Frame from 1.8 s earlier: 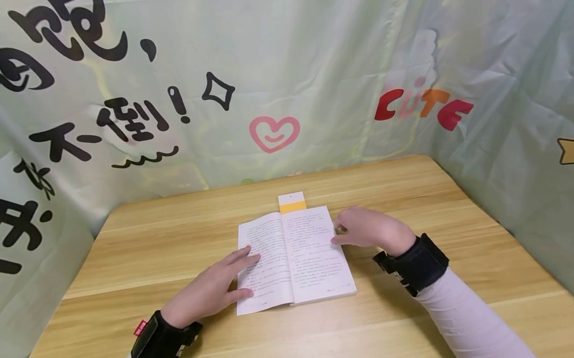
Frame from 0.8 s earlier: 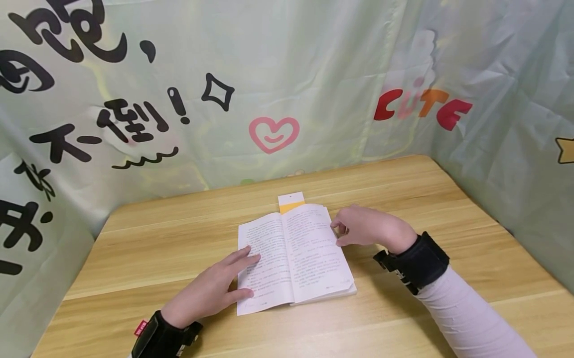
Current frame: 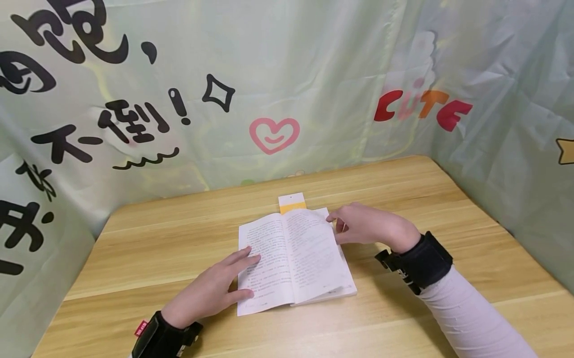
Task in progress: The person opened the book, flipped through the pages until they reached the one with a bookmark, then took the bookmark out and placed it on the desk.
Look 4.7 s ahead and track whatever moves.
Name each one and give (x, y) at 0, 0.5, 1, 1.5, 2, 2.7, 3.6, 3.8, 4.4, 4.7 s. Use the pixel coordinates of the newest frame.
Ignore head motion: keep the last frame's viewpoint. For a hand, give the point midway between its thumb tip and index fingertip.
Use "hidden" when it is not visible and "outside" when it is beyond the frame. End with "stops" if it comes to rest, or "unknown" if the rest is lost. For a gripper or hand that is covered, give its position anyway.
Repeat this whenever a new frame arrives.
open paperback book: (295, 261) (295, 260) (295, 260) (293, 260) (289, 260) (283, 261) (280, 260) (280, 260) (287, 260) (288, 260)
left hand: (261, 277) (260, 277) (260, 277) (260, 277) (259, 278) (257, 274) (241, 268) (239, 259) (266, 264) (269, 270)
right hand: (333, 233) (328, 237) (317, 242) (305, 253) (297, 262) (290, 270) (286, 278) stops

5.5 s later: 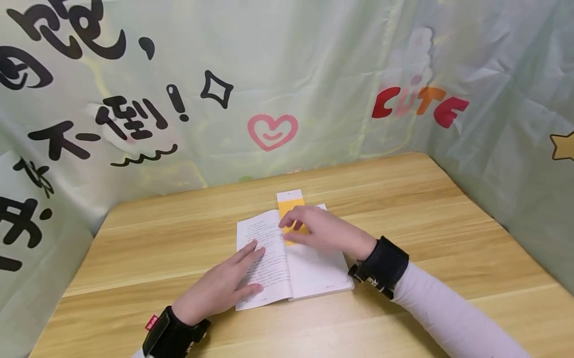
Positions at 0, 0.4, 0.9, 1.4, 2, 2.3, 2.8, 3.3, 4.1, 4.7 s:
yellow and white bookmark: (291, 210) (291, 210) (291, 210) (293, 225) (293, 225) (293, 223) (294, 221) (301, 214) (328, 204) (356, 206)
right hand: (288, 235) (304, 207) (310, 202) (307, 207) (302, 204) (300, 202) (302, 202) (309, 195) (336, 185) (363, 188)

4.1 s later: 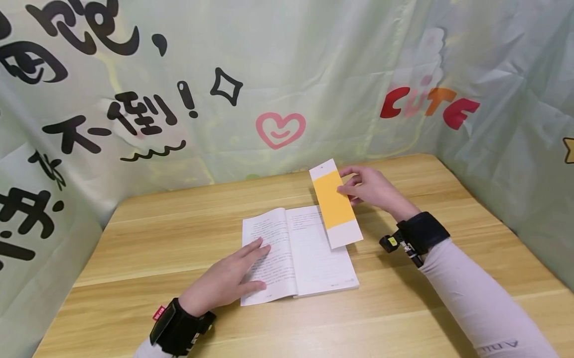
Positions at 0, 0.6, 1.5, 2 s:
yellow and white bookmark: (335, 203) (363, 206) (372, 221) (372, 222)
right hand: (343, 185) (370, 188) (380, 206) (380, 210)

